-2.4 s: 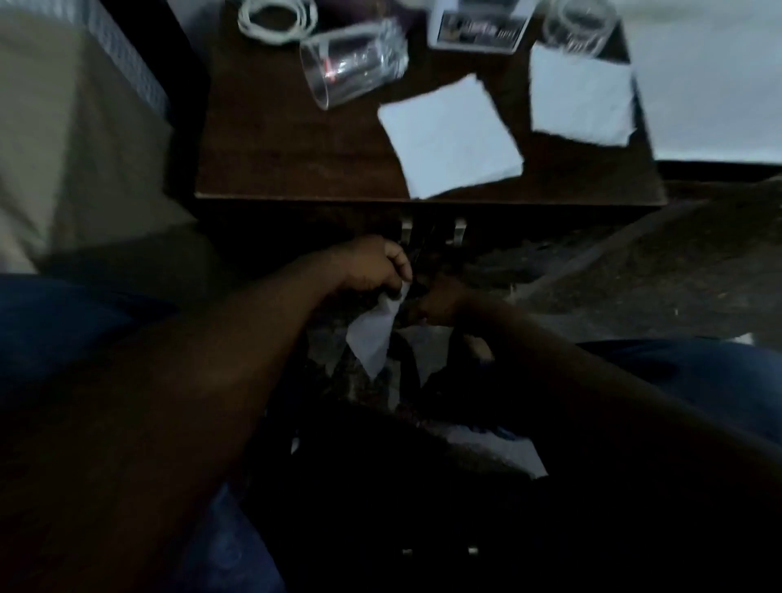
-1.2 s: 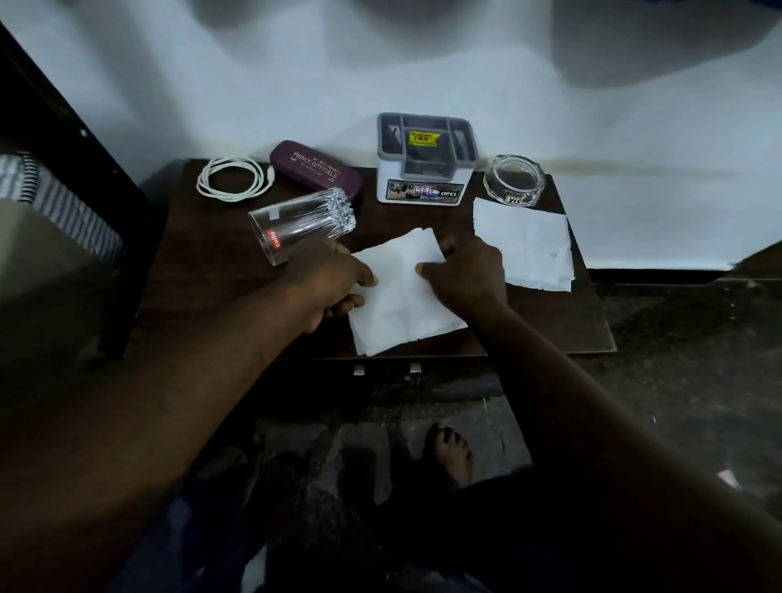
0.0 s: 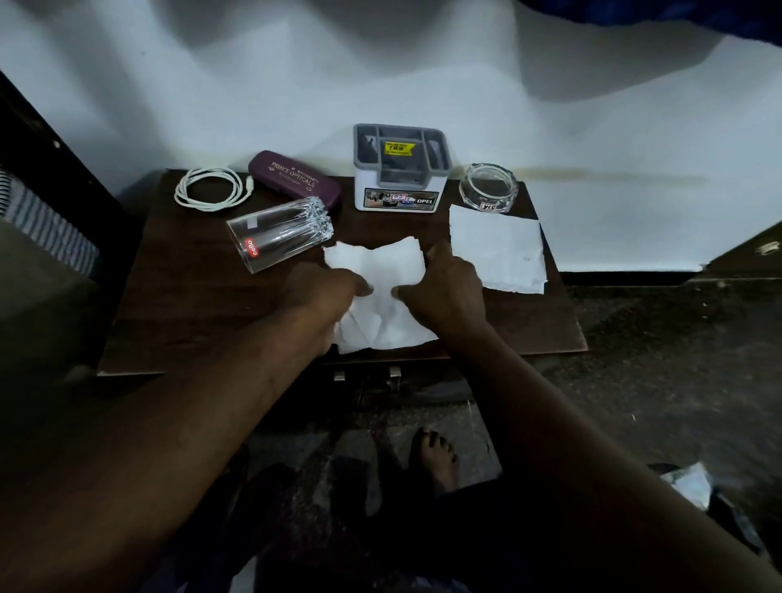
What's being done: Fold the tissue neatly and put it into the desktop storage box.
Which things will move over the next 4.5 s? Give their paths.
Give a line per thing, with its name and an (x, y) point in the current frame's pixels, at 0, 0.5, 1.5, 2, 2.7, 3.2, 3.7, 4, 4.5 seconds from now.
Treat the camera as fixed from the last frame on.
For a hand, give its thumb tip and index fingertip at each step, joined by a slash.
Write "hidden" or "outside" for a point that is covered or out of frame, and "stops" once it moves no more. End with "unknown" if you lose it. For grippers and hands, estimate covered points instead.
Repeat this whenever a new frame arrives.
white paper tissue: (379, 295) (388, 287) (493, 249) (494, 249) (504, 230) (483, 215) (401, 230) (392, 221) (397, 221)
left hand: (372, 291)/(354, 285) (366, 279)/(360, 265) (457, 230)/(451, 224) (461, 235)/(460, 234) (493, 233)/(488, 237) (484, 186)/(487, 194) (386, 204)/(378, 193) (379, 177)/(372, 182) (383, 204)/(371, 199)
right hand: (392, 289)/(428, 259) (399, 281)/(423, 287) (521, 249)/(535, 251) (519, 239)/(532, 248) (523, 215)/(546, 209) (498, 204)/(505, 196) (438, 222)/(443, 217) (423, 218)/(428, 202) (419, 212)/(418, 199)

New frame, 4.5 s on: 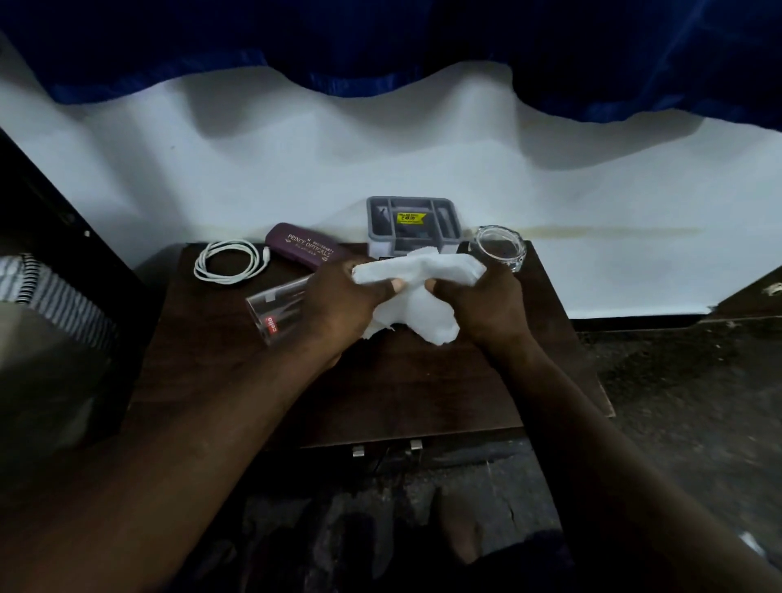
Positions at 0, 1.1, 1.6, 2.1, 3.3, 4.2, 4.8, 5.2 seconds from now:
white paper tissue: (415, 293) (408, 293) (419, 277) (438, 270) (425, 271) (404, 262) (417, 283) (425, 266)
left hand: (401, 279)/(389, 273) (394, 263)/(394, 252) (397, 256)/(398, 244) (403, 290)/(418, 259) (401, 283)/(402, 263) (394, 237)/(401, 238) (409, 292)/(404, 271) (408, 275)/(407, 268)
right hand: (437, 284)/(436, 273) (453, 264)/(457, 262) (445, 271)/(438, 252) (455, 269)/(463, 246) (446, 263)/(462, 266) (429, 256)/(437, 251) (426, 293)/(437, 280) (426, 293)/(434, 275)

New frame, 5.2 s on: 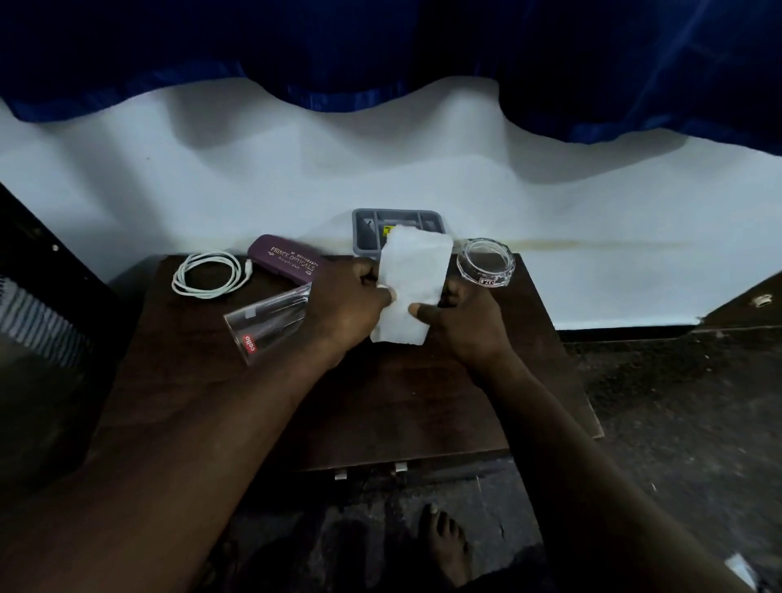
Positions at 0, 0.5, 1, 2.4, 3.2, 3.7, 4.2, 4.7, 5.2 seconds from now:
white paper tissue: (411, 282) (414, 238) (409, 164) (408, 180) (409, 182) (407, 182) (403, 190) (407, 186) (403, 191)
left hand: (393, 292)/(392, 284) (398, 270)/(394, 257) (391, 199)/(383, 189) (379, 205)/(379, 195) (402, 193)/(384, 199) (388, 205)/(374, 202) (390, 198)/(377, 202) (386, 209)/(372, 209) (388, 199)/(375, 200)
right hand: (412, 310)/(420, 291) (417, 273)/(427, 255) (416, 192)/(429, 186) (419, 209)/(426, 194) (424, 202)/(436, 204) (418, 199)/(432, 203) (418, 207)/(430, 206) (417, 204)/(435, 206) (412, 209)/(433, 211)

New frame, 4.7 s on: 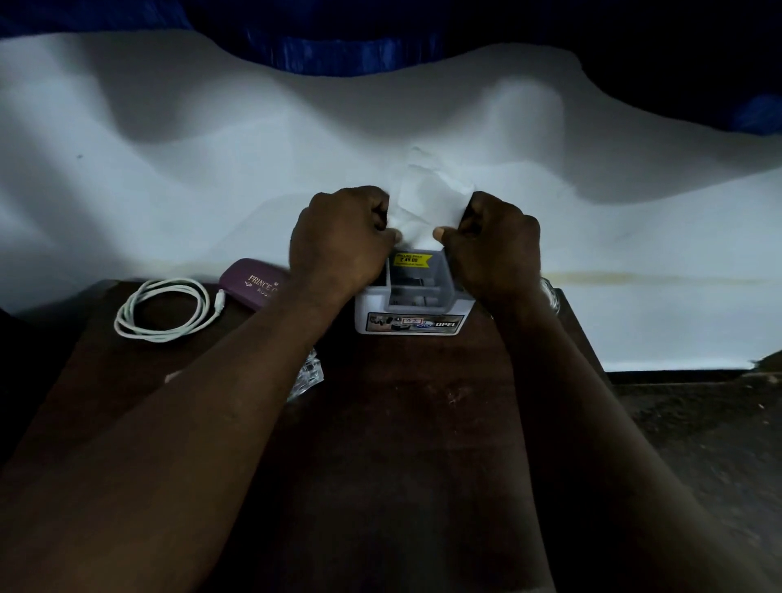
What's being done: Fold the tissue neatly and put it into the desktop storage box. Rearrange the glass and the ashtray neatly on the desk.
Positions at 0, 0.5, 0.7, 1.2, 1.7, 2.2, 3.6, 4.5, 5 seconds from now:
white paper tissue: (428, 203) (421, 209) (422, 206) (418, 209) (419, 209) (415, 214) stops
clear drinking glass: (304, 375) (304, 375) (304, 375) (304, 375) (304, 375) (304, 375) (304, 375) (304, 375) (281, 398)
round glass ashtray: (550, 296) (550, 296) (550, 296) (550, 296) hidden hidden (542, 305) (509, 302) (516, 304)
left hand: (398, 232)/(380, 231) (401, 219)/(384, 220) (402, 218)/(379, 230) (404, 211)/(376, 236) (399, 193)/(384, 185) (348, 299)/(340, 296) (474, 363)/(477, 322) (347, 380)/(335, 308) (335, 436)/(286, 372)
right hand: (438, 226)/(461, 229) (432, 232)/(460, 236) (435, 220)/(457, 227) (434, 218)/(451, 217) (446, 212)/(459, 202) (470, 304)/(478, 295) (565, 268)/(526, 297) (519, 316)/(514, 336) (495, 361)/(511, 374)

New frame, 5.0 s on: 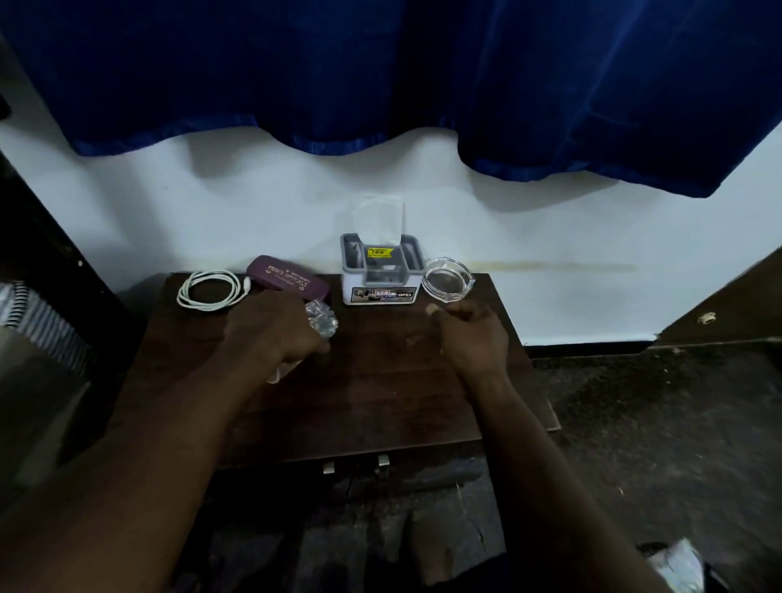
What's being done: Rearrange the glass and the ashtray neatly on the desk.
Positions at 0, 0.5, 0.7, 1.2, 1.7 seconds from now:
clear drinking glass: (299, 335) (458, 304) (472, 270) (457, 254) (452, 260)
left hand: (335, 352)/(301, 321) (467, 322)/(453, 279) (451, 311)/(438, 280) (405, 295)/(404, 292) (315, 295)/(314, 269)
right hand: (426, 304)/(439, 315) (446, 292)/(456, 285) (461, 262)/(491, 259) (444, 245)/(478, 235) (437, 256)/(474, 240)

